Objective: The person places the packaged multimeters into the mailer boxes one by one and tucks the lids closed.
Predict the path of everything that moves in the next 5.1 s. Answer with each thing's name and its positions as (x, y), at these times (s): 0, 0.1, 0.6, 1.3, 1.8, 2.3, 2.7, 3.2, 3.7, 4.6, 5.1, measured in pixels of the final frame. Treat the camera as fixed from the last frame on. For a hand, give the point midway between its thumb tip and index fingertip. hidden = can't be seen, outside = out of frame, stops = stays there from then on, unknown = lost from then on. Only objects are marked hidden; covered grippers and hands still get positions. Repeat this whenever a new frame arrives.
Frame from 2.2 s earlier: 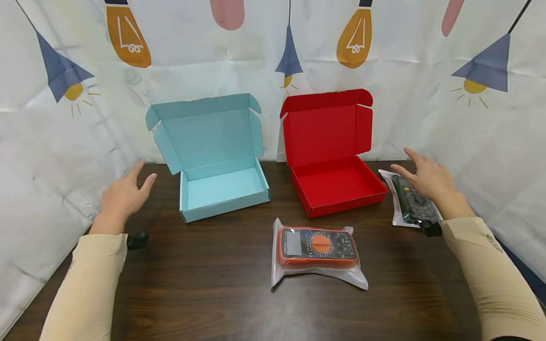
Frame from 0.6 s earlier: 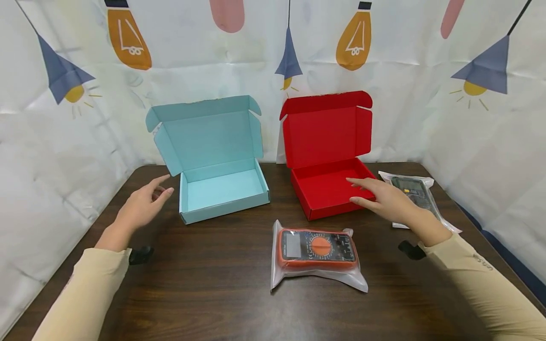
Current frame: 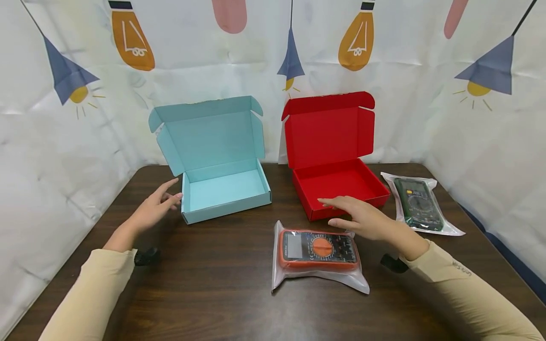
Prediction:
orange multimeter in plastic bag: (319, 252) (319, 252) (319, 252) (319, 252) (318, 252) (318, 251) (318, 250) (316, 244) (309, 231) (291, 209) (276, 202)
right hand: (318, 215) (313, 219) (295, 239) (294, 258) (293, 259) (292, 259) (291, 258) (289, 250) (284, 238) (267, 213) (252, 206)

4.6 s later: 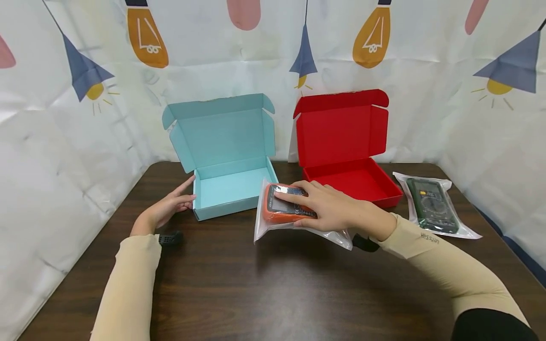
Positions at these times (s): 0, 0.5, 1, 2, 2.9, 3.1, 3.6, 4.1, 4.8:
orange multimeter in plastic bag: (302, 208) (288, 201) (275, 189) (258, 181) (245, 174) (242, 173) (236, 173) (233, 172) (235, 179)
right hand: (279, 211) (263, 204) (251, 193) (232, 184) (219, 179) (218, 177) (213, 181) (210, 182) (212, 187)

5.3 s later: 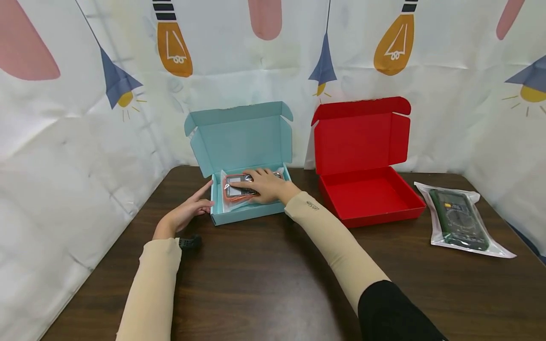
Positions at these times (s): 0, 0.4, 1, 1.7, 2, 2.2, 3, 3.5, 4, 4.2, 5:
left hand: (202, 191) (202, 191) (202, 192) (201, 192) (202, 192) (201, 192) (201, 191) (202, 191) (201, 190) (201, 188) (184, 169)

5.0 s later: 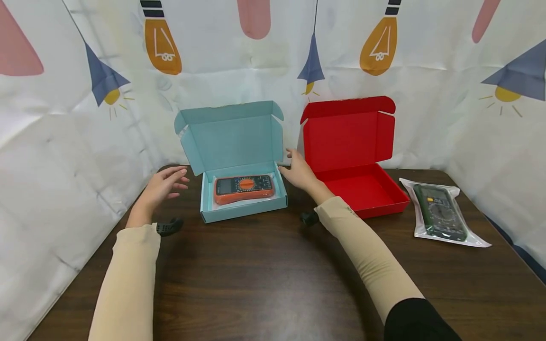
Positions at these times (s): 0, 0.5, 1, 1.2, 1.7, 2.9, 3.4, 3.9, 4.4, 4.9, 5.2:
left hand: (174, 167) (170, 148) (172, 143) (175, 143) (177, 145) (178, 153) (176, 155) (178, 160) (177, 162) (165, 147) (172, 139)
right hand: (274, 158) (271, 144) (267, 143) (265, 143) (265, 146) (264, 158) (267, 164) (269, 166) (270, 169) (278, 156) (273, 143)

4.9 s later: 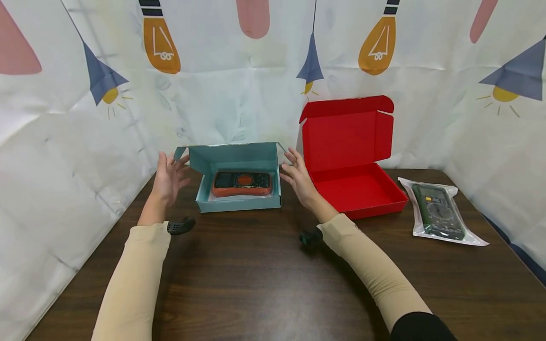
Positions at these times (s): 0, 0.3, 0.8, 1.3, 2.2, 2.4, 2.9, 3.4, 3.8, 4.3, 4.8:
left hand: (163, 147) (171, 138) (176, 145) (178, 151) (180, 165) (181, 168) (182, 177) (183, 184) (186, 189) (191, 190) (193, 189)
right hand: (277, 155) (272, 143) (268, 146) (268, 151) (269, 165) (269, 168) (269, 176) (270, 182) (270, 185) (268, 188) (265, 192)

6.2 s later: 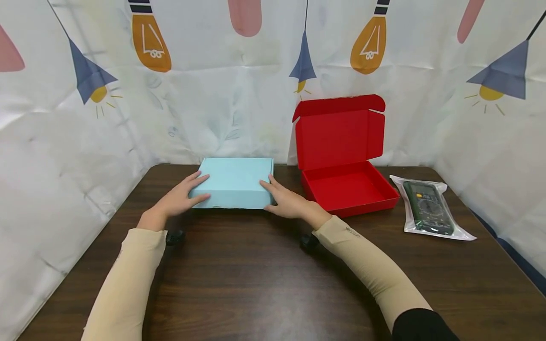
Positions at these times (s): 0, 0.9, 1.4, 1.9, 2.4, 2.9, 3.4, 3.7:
left hand: (198, 186) (211, 184) unknown
right hand: (253, 195) (246, 197) (244, 199) (245, 199) (251, 201) (264, 201) (266, 206) (263, 209)

